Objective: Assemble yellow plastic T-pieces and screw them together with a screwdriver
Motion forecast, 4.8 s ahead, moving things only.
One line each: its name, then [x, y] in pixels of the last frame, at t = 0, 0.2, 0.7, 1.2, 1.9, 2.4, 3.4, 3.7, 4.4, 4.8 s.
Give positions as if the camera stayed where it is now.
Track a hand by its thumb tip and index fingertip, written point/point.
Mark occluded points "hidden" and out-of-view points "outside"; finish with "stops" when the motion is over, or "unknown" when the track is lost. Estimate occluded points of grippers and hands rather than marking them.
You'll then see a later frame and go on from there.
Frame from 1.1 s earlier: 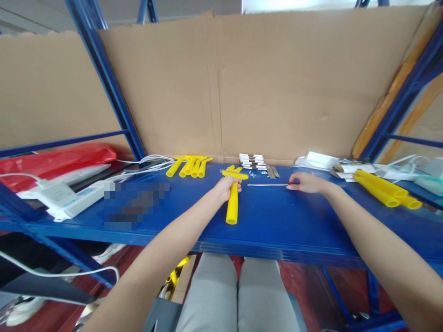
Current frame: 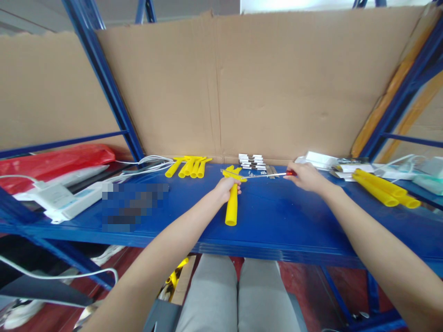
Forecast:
yellow plastic T-piece: [233, 197] [233, 197] [233, 197] [228, 195] [223, 193] stops
red-handled screwdriver: [284, 173] [284, 173] [283, 173] [280, 171] [275, 175] [274, 172] [272, 176] [272, 174] [272, 177] [274, 178]
left hand: [242, 183]/[239, 177] [242, 183]/[239, 177] [240, 184]/[240, 177] [235, 182]/[238, 179] [231, 180]/[233, 178] stops
right hand: [285, 174]/[288, 175] [286, 174]/[288, 174] [286, 174]/[288, 175] [282, 171]/[285, 170] [278, 177]/[279, 177] [277, 175]/[278, 173] [276, 178]/[278, 177] [277, 176]/[279, 176] [276, 180]/[278, 177] [278, 179]/[280, 180]

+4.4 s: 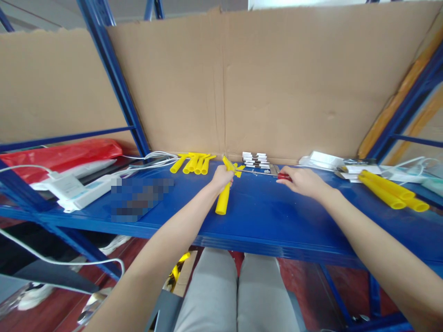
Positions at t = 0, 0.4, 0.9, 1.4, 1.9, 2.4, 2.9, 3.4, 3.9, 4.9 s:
right hand: [279, 178]/[281, 176] [281, 177]/[283, 179] [281, 176]/[282, 178] [280, 177]/[283, 179] [280, 178]/[281, 179] [279, 180]/[280, 179] [282, 178]/[282, 178] [281, 180]/[280, 178] [283, 178]/[283, 179] [281, 184]/[282, 188]

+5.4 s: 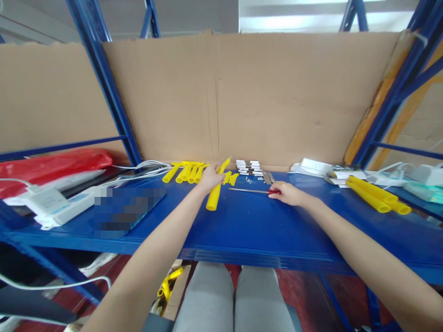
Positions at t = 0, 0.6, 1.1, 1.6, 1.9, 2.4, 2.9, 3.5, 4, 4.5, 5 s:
yellow plastic T-piece: [216, 187] [217, 194] [220, 198] [222, 199] [222, 200] [222, 199] [221, 198] [223, 194] [223, 193] [224, 192] [226, 188]
left hand: [224, 176]/[220, 165] [224, 185]/[227, 176] [228, 192]/[232, 180] [230, 195]/[236, 184] [231, 197]/[237, 185] [230, 195]/[242, 185] [229, 193]/[242, 184] [229, 192]/[243, 185] [231, 193]/[244, 185] [232, 188]/[247, 180] [237, 175]/[234, 161]
right hand: [269, 194]/[269, 197] [267, 195]/[267, 195] [259, 181]/[257, 183] [250, 183]/[251, 184] [250, 182]/[250, 185] [247, 179]/[246, 181] [243, 183]/[240, 187] [252, 184]/[241, 185] [253, 183]/[242, 187] [255, 176]/[245, 169] [268, 177]/[262, 175]

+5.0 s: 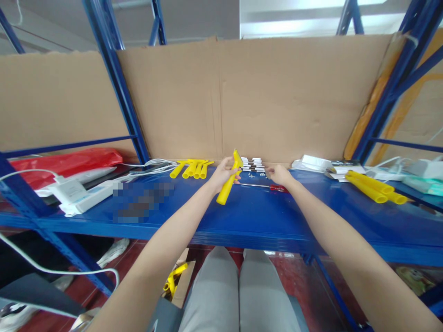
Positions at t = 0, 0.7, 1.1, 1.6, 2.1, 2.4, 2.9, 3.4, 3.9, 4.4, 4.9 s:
yellow plastic T-piece: [230, 182] [232, 188] [231, 189] [233, 190] [234, 193] [235, 193] [234, 194] [234, 193] [234, 192] [229, 186] [229, 186]
left hand: [240, 169]/[237, 157] [239, 179]/[239, 169] [240, 179]/[240, 170] [243, 179]/[243, 172] [245, 183]/[246, 175] [247, 184]/[247, 176] [248, 184]/[248, 177] [250, 183]/[250, 176] [246, 181]/[244, 173] [236, 174]/[231, 167] [237, 174]/[230, 166]
right hand: [269, 172]/[264, 171] [266, 177]/[265, 177] [267, 177]/[265, 178] [269, 175]/[266, 177] [248, 170]/[250, 173] [246, 174]/[249, 175] [247, 173]/[249, 175] [244, 172]/[250, 171] [249, 163]/[253, 165] [266, 188]/[271, 187] [268, 186]/[273, 188]

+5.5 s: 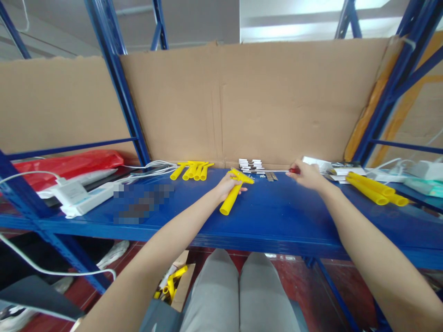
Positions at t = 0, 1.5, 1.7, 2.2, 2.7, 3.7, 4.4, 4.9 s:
yellow plastic T-piece: [233, 193] [236, 197] [236, 197] [234, 195] [226, 187] hidden [221, 178] [221, 179]
red-handled screwdriver: [286, 171] [284, 173] [284, 173] [281, 169] [275, 170] [271, 169] stops
left hand: [244, 182]/[240, 173] [247, 185]/[242, 177] [248, 185]/[242, 177] [245, 184]/[241, 174] [235, 177]/[234, 165] unknown
right hand: [286, 172]/[290, 171] [284, 174]/[289, 173] [285, 174]/[290, 173] [283, 170]/[285, 169] [277, 171]/[281, 171] [276, 171]/[276, 171] stops

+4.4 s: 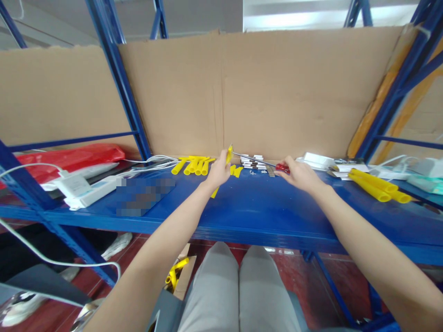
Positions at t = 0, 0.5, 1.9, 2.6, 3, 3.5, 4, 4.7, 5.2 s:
red-handled screwdriver: [273, 166] [272, 166] [272, 165] [274, 163] [274, 163] [273, 162] [272, 165] [272, 165] [289, 182]
left hand: [229, 165]/[230, 152] [229, 165]/[230, 151] [229, 164]/[229, 149] [230, 163]/[229, 147] [230, 163]/[230, 147] [230, 163]/[229, 146] [231, 162]/[229, 145] [229, 164]/[232, 149] [235, 173]/[235, 167]
right hand: [277, 169]/[278, 166] [276, 170]/[278, 167] [276, 169]/[277, 165] [277, 166]/[279, 166] [279, 166]/[279, 165] [277, 167]/[279, 166] [276, 167]/[278, 167] [276, 169]/[276, 169] [288, 186]/[294, 186]

